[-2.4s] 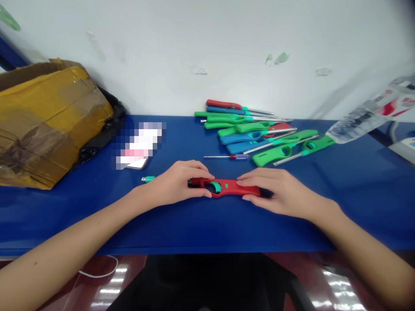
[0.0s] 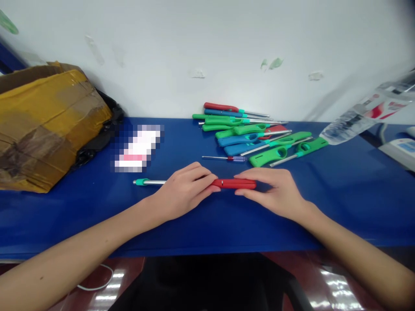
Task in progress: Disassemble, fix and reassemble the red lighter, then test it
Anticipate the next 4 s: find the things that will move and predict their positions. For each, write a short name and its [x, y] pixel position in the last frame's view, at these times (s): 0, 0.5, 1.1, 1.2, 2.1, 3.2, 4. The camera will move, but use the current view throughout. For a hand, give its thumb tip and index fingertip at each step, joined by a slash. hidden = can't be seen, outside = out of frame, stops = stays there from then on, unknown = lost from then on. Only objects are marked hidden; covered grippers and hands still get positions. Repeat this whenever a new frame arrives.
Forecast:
red utility lighter: [219, 183] [219, 186] [210, 179] [209, 179] [209, 163] [213, 170] [204, 172]
left hand: [217, 187]/[220, 184] [220, 191]/[222, 183] [205, 189]/[206, 176] [206, 188]/[206, 177] [200, 168]/[210, 154] [209, 176]/[217, 168] [207, 185]/[208, 168]
right hand: [237, 191]/[233, 180] [233, 195]/[227, 181] [242, 183]/[237, 173] [240, 183]/[236, 174] [237, 147]/[228, 154] [261, 181]/[259, 178] [237, 163]/[239, 162]

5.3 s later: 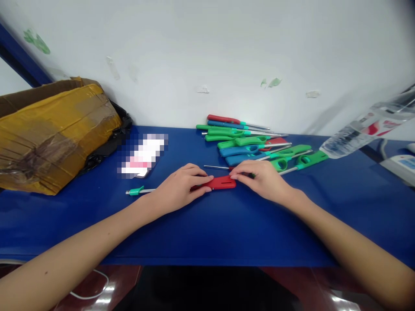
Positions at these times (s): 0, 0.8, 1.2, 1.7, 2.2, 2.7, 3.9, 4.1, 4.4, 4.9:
small purple-handled screwdriver: [228, 168] [228, 168] [228, 168] [228, 168] [231, 169] [234, 163] [249, 148] stops
right hand: [234, 175]/[230, 179] [237, 180]/[229, 181] [238, 180]/[232, 182] [237, 183]/[228, 180] [242, 171]/[237, 165] [242, 167]/[240, 164] [257, 138]/[244, 136] stops

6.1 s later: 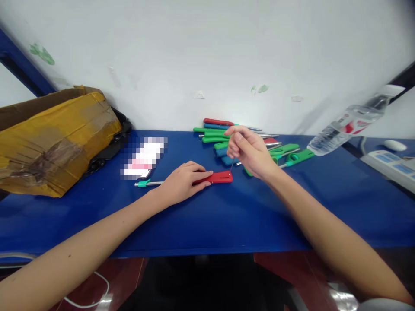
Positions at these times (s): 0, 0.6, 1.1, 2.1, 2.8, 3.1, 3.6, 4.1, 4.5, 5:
red utility lighter: [209, 178] [210, 178] [209, 179] [209, 176] [213, 175] [218, 175] [211, 172] [201, 171] [201, 171] [208, 171]
small purple-handled screwdriver: [235, 153] [240, 153] [236, 157] [238, 154] [246, 143] [249, 148] [241, 147] [245, 146] [243, 145] [241, 140]
smartphone with lit screen: [145, 158] [145, 158] [145, 158] [145, 158] [145, 158] [145, 158] [145, 158] [148, 153] [140, 154] [135, 155]
left hand: [208, 183]/[214, 174] [209, 181]/[215, 172] [208, 182]/[214, 172] [208, 180]/[212, 171] [210, 179]/[215, 170] [216, 179]/[220, 170] [211, 175]/[215, 168] [163, 150]/[141, 133] [156, 148]/[131, 140] [210, 177]/[213, 165]
right hand: [235, 131]/[228, 137] [249, 122]/[241, 140] [247, 123]/[240, 140] [241, 127]/[240, 137] [253, 121]/[243, 134] [249, 134]/[249, 139] [248, 129]/[245, 139] [250, 131]/[242, 135] [248, 129]/[244, 134] [245, 125]/[236, 133]

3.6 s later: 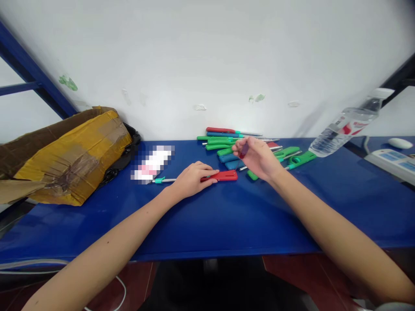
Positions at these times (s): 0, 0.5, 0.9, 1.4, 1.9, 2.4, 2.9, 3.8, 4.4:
red utility lighter: [216, 177] [207, 177] [207, 177] [214, 177] stops
left hand: [216, 181]/[220, 174] [170, 159]/[150, 144] [164, 157]/[141, 151] [215, 182]/[218, 171] stops
right hand: [248, 137]/[246, 146] [249, 139]/[243, 142] [248, 137]/[245, 141] [245, 133]/[237, 141] [246, 129]/[238, 144] [240, 140]/[242, 147] [239, 140]/[237, 143] [245, 128]/[237, 142] [241, 140]/[242, 146]

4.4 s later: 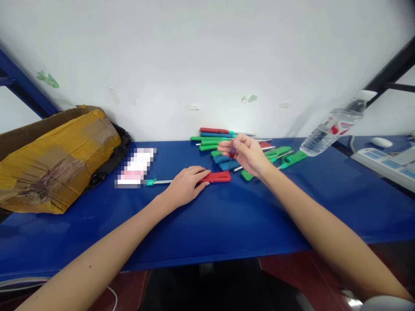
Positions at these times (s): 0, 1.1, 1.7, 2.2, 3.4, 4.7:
left hand: [207, 182]/[211, 172] [208, 182]/[212, 173] [208, 182]/[212, 172] [208, 182]/[212, 172] [208, 182]/[212, 172] [193, 161]/[195, 151]
right hand: [234, 141]/[235, 146] [238, 133]/[233, 143] [239, 133]/[231, 142] [230, 143]/[233, 146] [237, 143]/[229, 150] [235, 141]/[228, 146]

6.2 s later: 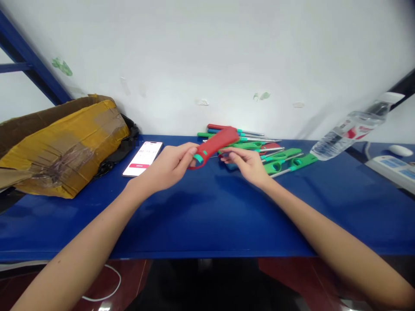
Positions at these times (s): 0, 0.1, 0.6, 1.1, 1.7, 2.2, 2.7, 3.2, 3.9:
red utility lighter: [206, 151] [199, 147] [204, 163] [223, 147] [226, 168] [220, 169] [218, 170] stops
small purple-handled screwdriver: [224, 155] [218, 161] [224, 168] [224, 168] [224, 168] hidden hidden hidden hidden
left hand: [195, 149]/[201, 155] [194, 150]/[193, 153] [201, 166]/[204, 160] [172, 133]/[160, 118] [198, 150]/[205, 155] [205, 155]/[214, 157] [205, 151]/[214, 161] [203, 152]/[210, 157] [206, 153]/[212, 160]
right hand: [231, 154]/[223, 153] [221, 170]/[214, 164] [235, 159]/[234, 141] [231, 165]/[225, 160] [235, 174]/[232, 178] [226, 177]/[225, 179] [223, 174]/[220, 178] [225, 174]/[219, 178] [229, 174]/[218, 183]

